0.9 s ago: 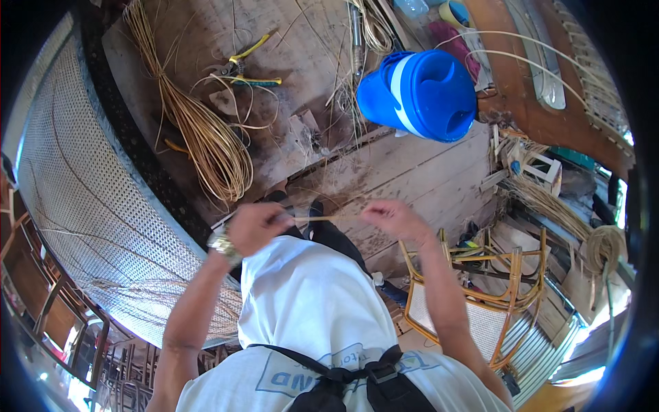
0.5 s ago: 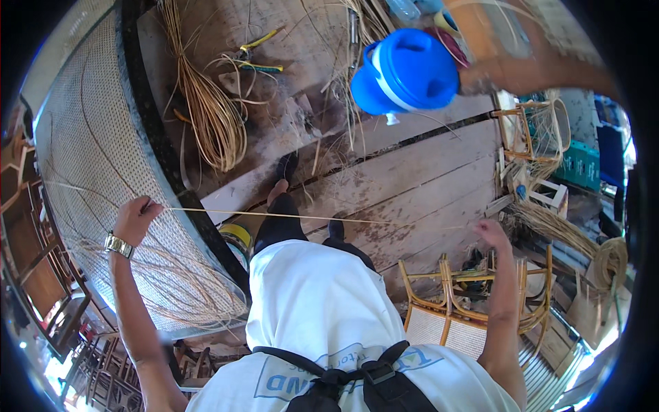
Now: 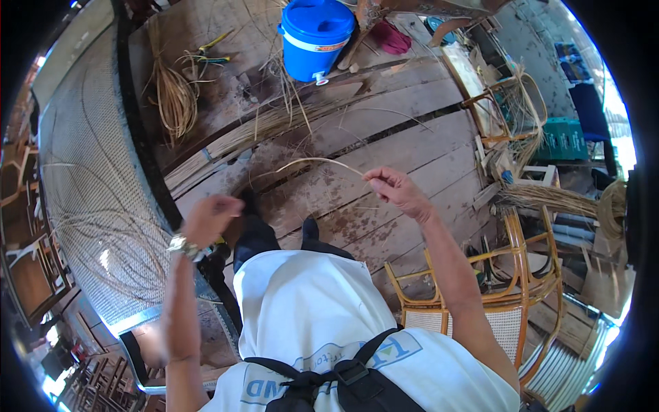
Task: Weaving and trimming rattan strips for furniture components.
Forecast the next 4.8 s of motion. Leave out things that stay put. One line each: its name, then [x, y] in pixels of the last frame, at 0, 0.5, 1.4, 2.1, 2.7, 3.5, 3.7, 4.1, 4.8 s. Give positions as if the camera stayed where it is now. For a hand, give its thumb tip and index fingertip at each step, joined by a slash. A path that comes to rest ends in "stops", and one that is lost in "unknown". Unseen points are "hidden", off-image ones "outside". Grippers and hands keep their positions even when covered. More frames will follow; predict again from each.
thin rattan strip: [327, 161] [291, 201] [275, 214] [278, 204] [278, 204] [271, 214] [270, 211] [273, 212] [277, 211]
steel knife: hidden [256, 189] [246, 215] [254, 223] [260, 241] [251, 230] stops
left hand: [234, 206]/[233, 204] [277, 189]/[287, 184] [265, 209]/[269, 210] [271, 221]/[271, 223] [255, 233]/[262, 220] [259, 221]/[270, 218] [263, 221]/[272, 219] [264, 220]/[274, 217] [271, 219]/[271, 218]
right hand: [372, 183]/[365, 183] [312, 213]/[308, 212] [292, 230]/[291, 230] [291, 220]/[290, 221] [289, 217]/[290, 220] [288, 227]/[283, 227] stops

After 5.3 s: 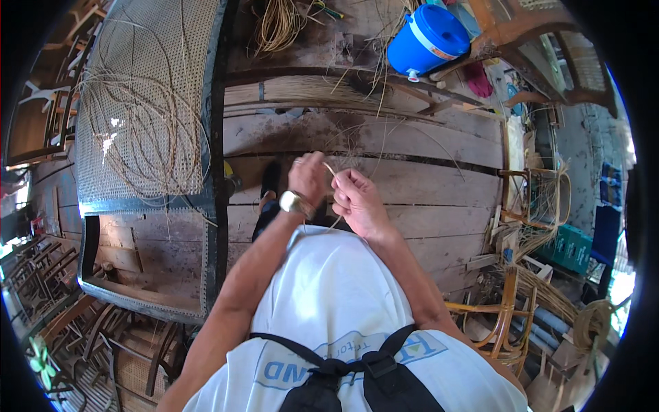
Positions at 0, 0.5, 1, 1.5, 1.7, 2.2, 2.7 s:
thin rattan strip: [331, 171] [344, 155] [460, 112] [398, 178] [362, 232] [374, 203] [365, 188]
steel knife: [305, 164] [314, 168] [241, 146] [359, 195] [334, 214] hidden hidden
left hand: [320, 166]/[318, 164] [303, 178]/[313, 170] [252, 158]/[259, 150] [367, 210]/[367, 195] [346, 222]/[343, 216] [281, 165]/[274, 160] [248, 131]/[236, 127]
right hand: [342, 177]/[341, 184] [354, 171]/[350, 173] [529, 138]/[525, 139] [398, 223]/[399, 223] [384, 240]/[383, 238] [444, 243]/[443, 244] [453, 245]/[456, 243]

